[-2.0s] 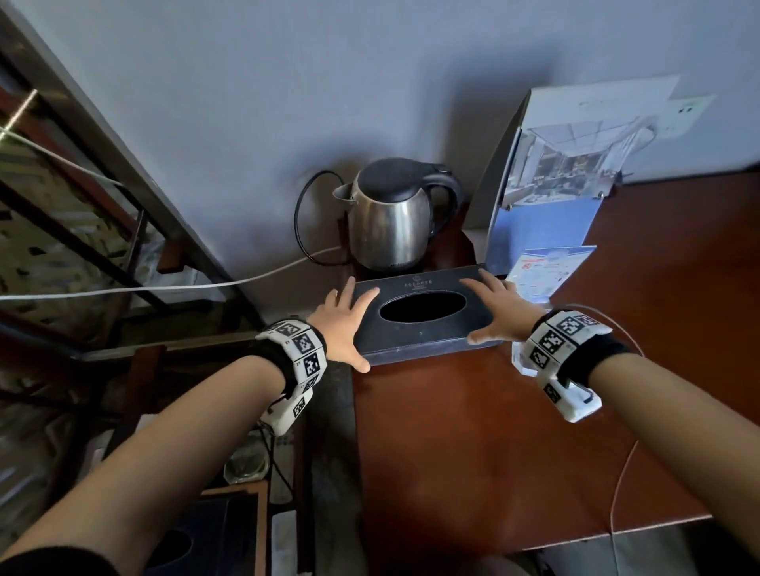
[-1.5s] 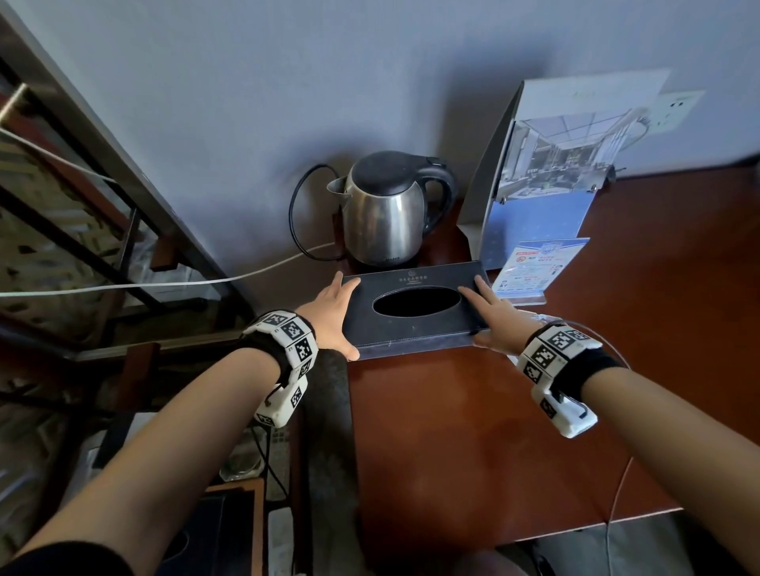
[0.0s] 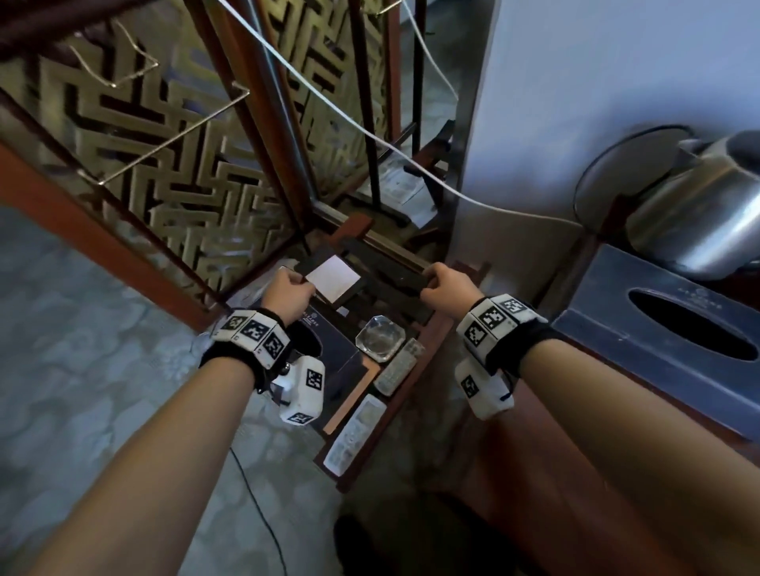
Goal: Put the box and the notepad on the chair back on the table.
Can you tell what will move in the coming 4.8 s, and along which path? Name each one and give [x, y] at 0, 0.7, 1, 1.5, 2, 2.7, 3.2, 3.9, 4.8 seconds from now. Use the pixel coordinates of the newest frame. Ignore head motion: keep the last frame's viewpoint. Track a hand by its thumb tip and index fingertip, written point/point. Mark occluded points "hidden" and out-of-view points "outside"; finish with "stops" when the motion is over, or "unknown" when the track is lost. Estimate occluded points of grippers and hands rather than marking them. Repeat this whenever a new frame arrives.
dark leather tissue box: [325, 350] [325, 350] [310, 351] [307, 351] [302, 349] [305, 340] [297, 342] [254, 207] [535, 103]
notepad in dark holder: [332, 278] [332, 278] [328, 279] [330, 281] [333, 276] [355, 286] [374, 288] [446, 165] outside
left hand: [312, 282]/[304, 279] [314, 330]/[319, 293] [316, 324]/[323, 307] [309, 330]/[318, 313] [294, 329]/[309, 312] [297, 317]/[306, 302] [291, 318]/[292, 304] [235, 189]/[217, 181] [489, 97]/[438, 124]
right hand: [422, 290]/[422, 274] [362, 290]/[374, 279] [344, 287]/[360, 278] [344, 296]/[364, 281] [352, 280]/[361, 275] [378, 294]/[386, 295] [397, 300]/[405, 301] [477, 193]/[481, 192] outside

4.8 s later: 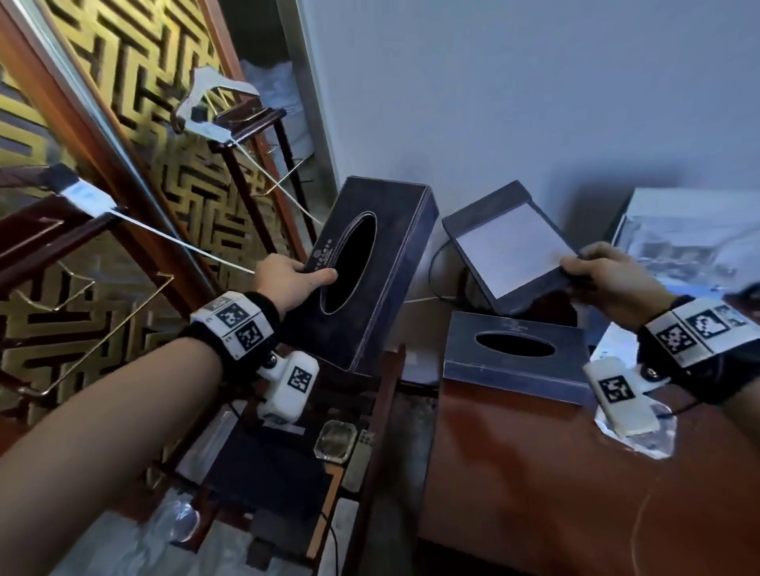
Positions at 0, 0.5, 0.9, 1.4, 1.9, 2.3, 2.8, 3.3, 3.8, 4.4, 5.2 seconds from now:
dark leather tissue box: [360, 267] [468, 279] [525, 330] [532, 382] [540, 394] [548, 403] [522, 435] [522, 423] [512, 411] [522, 413] [521, 413]
notepad in dark holder: [513, 248] [698, 311] outside outside [745, 440] [743, 439] [735, 428] stops
left hand: [336, 270]/[316, 286] [439, 276]/[417, 284] [498, 322]/[478, 322] [511, 371]/[495, 363] [523, 380]/[508, 370] [532, 387]/[518, 375] [511, 417]/[493, 402] [463, 378]/[441, 371] [466, 391]/[451, 398] [477, 400]/[461, 396] [467, 397]/[459, 375]
right hand: [560, 256]/[584, 256] outside outside outside outside outside [607, 435]/[597, 426] [595, 426]/[593, 438] [579, 414]/[574, 420] [599, 430]/[595, 432] [606, 402]/[584, 380]

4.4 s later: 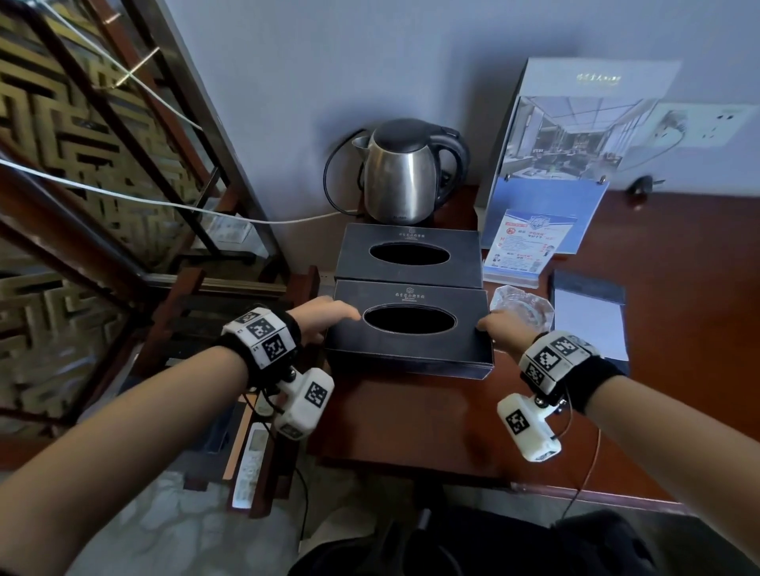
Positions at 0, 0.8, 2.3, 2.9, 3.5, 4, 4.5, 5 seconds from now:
left hand: [360, 316]/[349, 313] [354, 314]/[348, 292] [361, 315]/[345, 277] [361, 317]/[338, 272] [394, 273]/[382, 238] [507, 225]/[502, 209] [503, 222]/[501, 221] [497, 223]/[487, 218]
right hand: [479, 330]/[475, 333] [486, 303]/[470, 284] [510, 351]/[534, 288] [523, 354]/[523, 285] [565, 259]/[575, 240] [561, 233]/[558, 232] [564, 231]/[560, 236] [572, 265]/[574, 244]

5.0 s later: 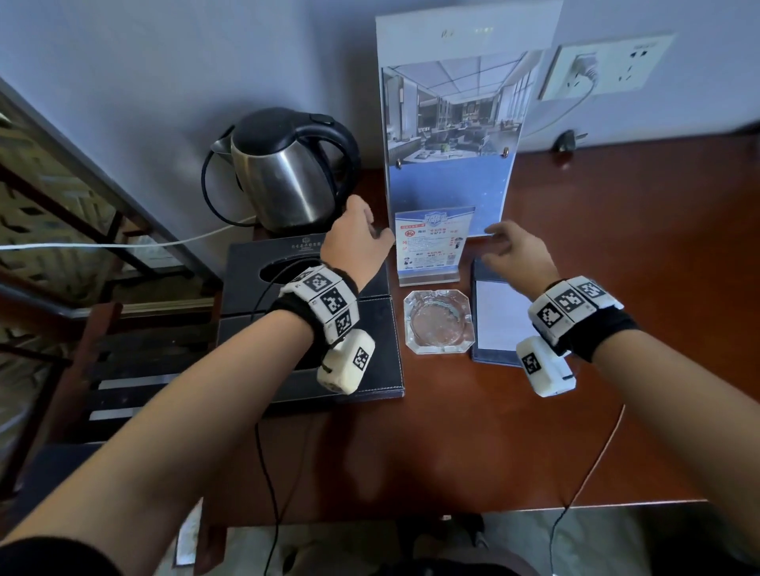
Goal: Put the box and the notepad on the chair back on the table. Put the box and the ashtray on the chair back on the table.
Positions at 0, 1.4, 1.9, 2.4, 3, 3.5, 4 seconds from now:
left hand: [386, 226]/[372, 223] [454, 354]/[440, 287] [453, 355]/[438, 287] [455, 316]/[446, 275] [250, 297]/[265, 296] [45, 367]/[62, 363] outside/[5, 445]
right hand: [483, 256]/[485, 231] [518, 363]/[497, 283] [522, 361]/[497, 282] [497, 283]/[487, 262] [317, 268]/[306, 279] [140, 339]/[128, 354] [81, 405]/[82, 411]

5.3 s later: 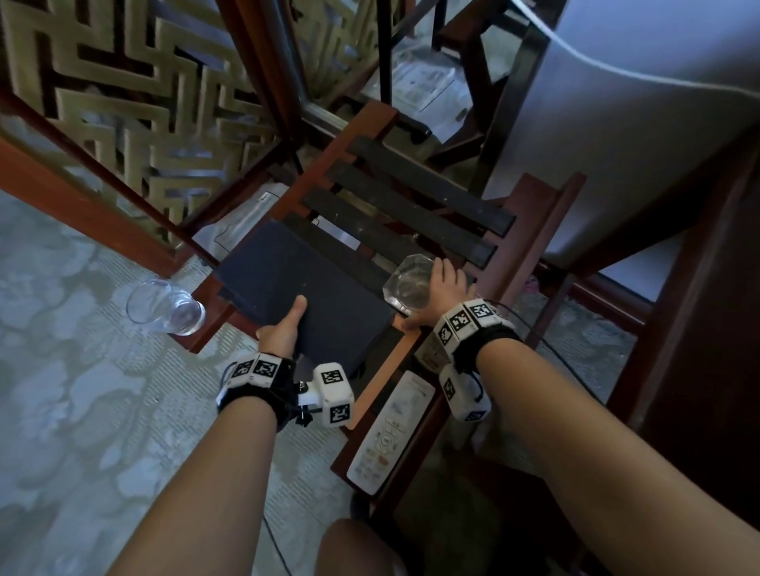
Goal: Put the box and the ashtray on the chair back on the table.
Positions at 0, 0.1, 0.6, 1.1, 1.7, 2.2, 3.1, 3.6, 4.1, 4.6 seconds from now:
dark leather tissue box: [303, 297] [303, 295] [302, 291] [217, 160] hidden hidden hidden hidden hidden hidden
glass ashtray: [412, 285] [412, 285] [428, 274] [489, 142] hidden hidden hidden outside outside outside
left hand: [304, 291]/[282, 320] [307, 291]/[289, 319] [299, 287]/[287, 309] [209, 145]/[191, 195] unknown
right hand: [403, 323]/[441, 259] [405, 323]/[441, 259] [422, 306]/[465, 241] [478, 197]/[532, 127] unknown

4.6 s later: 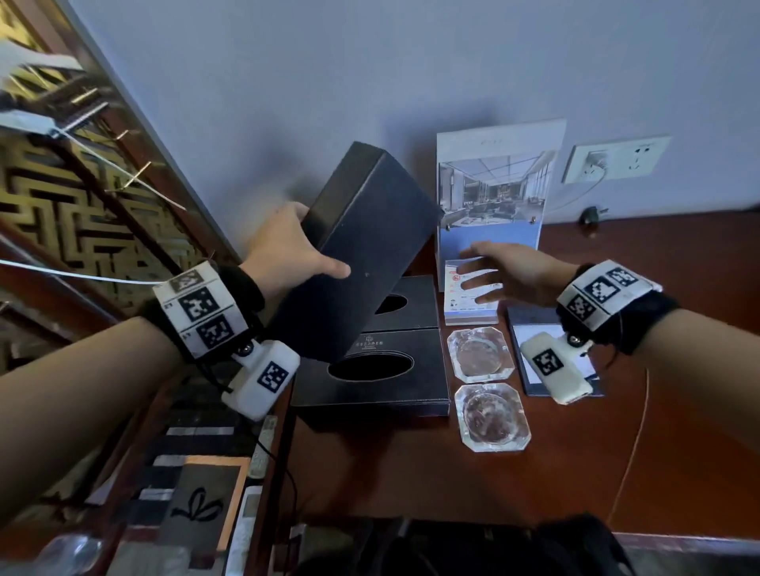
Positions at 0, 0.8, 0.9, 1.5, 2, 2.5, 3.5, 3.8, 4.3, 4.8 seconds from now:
dark leather tissue box: [356, 249] [350, 278] [351, 276] [376, 299] [354, 346] [352, 414] [320, 212] [332, 211] [353, 366] [355, 463]
left hand: [352, 268]/[324, 228] [342, 289]/[351, 240] [343, 300]/[353, 249] [240, 248]/[250, 261] [322, 310]/[320, 276] [320, 409]/[342, 369] [304, 237]/[316, 243] [312, 234]/[337, 257] [233, 316]/[267, 339] [282, 438]/[292, 456]
right hand: [467, 244]/[452, 260] [441, 244]/[435, 265] [443, 248]/[435, 265] [464, 274]/[453, 284] [429, 281]/[414, 261] [405, 331]/[384, 282] [421, 245]/[408, 260] [437, 232]/[421, 244] [427, 346]/[422, 351] [430, 429]/[414, 441]

